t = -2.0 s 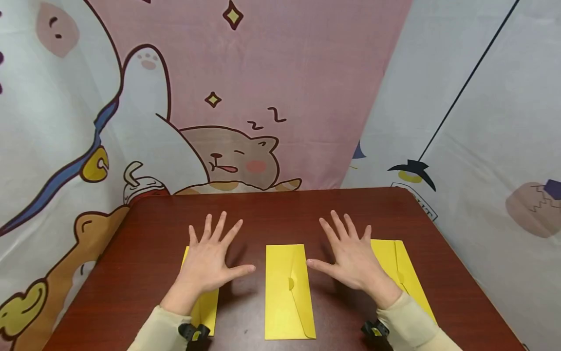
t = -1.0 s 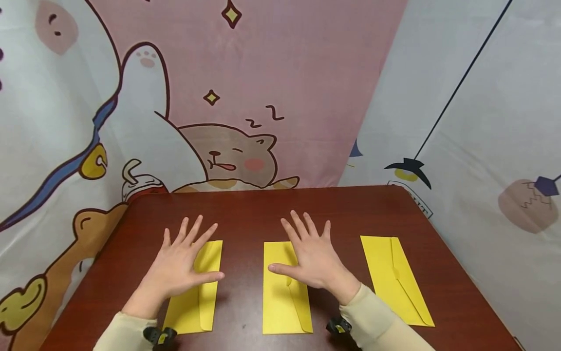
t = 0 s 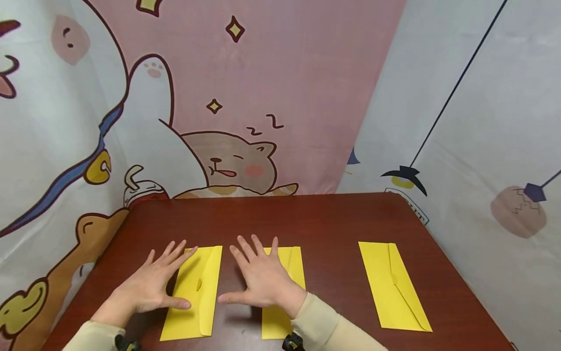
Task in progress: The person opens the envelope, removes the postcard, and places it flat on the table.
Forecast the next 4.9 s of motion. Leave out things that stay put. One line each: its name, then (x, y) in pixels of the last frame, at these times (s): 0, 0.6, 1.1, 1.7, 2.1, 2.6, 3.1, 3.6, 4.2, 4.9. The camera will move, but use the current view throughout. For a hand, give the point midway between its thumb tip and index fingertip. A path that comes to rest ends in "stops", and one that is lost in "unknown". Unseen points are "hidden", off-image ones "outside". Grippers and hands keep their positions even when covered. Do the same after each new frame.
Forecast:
left hand: (200, 275) (197, 281) (196, 283) (197, 283) (198, 284) (197, 284) (198, 284) (204, 280) (212, 272) (216, 276)
right hand: (231, 271) (209, 290) (200, 291) (202, 289) (208, 286) (222, 284) unknown

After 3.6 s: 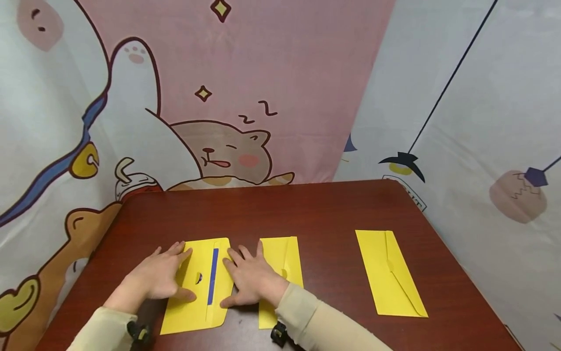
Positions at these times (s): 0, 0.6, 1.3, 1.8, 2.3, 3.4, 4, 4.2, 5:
blue postcard with white characters: (212, 277) (212, 277) (211, 278) (210, 277) (213, 277) (216, 277) (219, 277) (224, 276) (245, 267)
left hand: (199, 273) (207, 265) (211, 270) (211, 268) (209, 265) stops
right hand: (226, 281) (223, 285) (214, 274) (213, 278) (223, 279) (230, 268) (234, 271) (239, 270) (262, 262)

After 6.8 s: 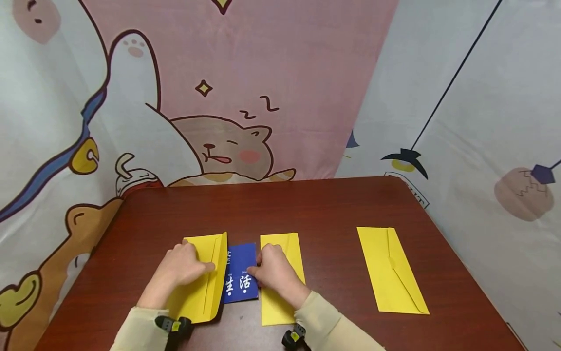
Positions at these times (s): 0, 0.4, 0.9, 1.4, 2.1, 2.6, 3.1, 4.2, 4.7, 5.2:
left hand: (210, 264) (210, 263) (260, 259) (281, 270) (281, 271) (281, 271) (282, 271) (299, 258) stops
right hand: (260, 274) (264, 259) (280, 269) (290, 273) (299, 269) (314, 268) (318, 272) (313, 272) (305, 268) (306, 268)

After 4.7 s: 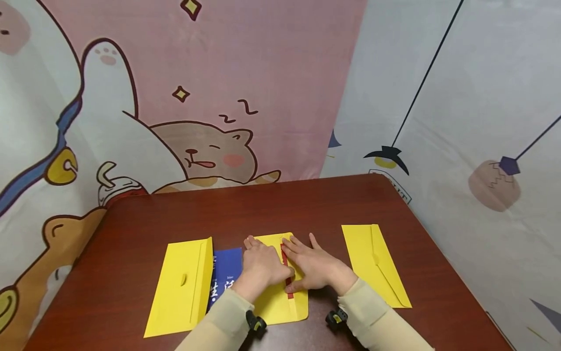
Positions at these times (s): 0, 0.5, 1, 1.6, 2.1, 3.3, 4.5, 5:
red postcard with white characters: (287, 270) (287, 271) (287, 271) (287, 272) (289, 272) (292, 270) (298, 268) (308, 264)
right hand: (289, 268) (290, 268) (290, 269) (288, 273) (296, 272) (307, 251) (311, 257) (324, 254)

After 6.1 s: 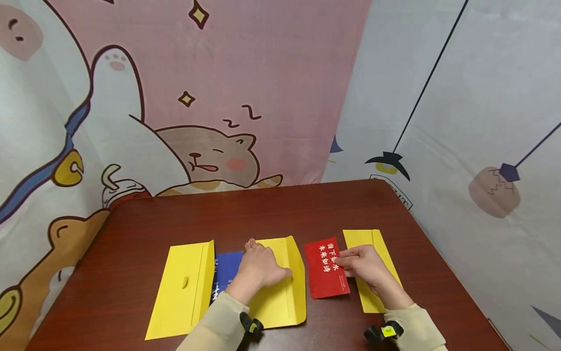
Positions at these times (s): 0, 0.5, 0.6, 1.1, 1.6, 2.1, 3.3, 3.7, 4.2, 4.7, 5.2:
left hand: (283, 262) (284, 263) (284, 263) (285, 267) (307, 248) (364, 264) (367, 269) unknown
right hand: (342, 259) (337, 265) (337, 265) (349, 253) (372, 253) (380, 269) (385, 271) (395, 268) (403, 269) stops

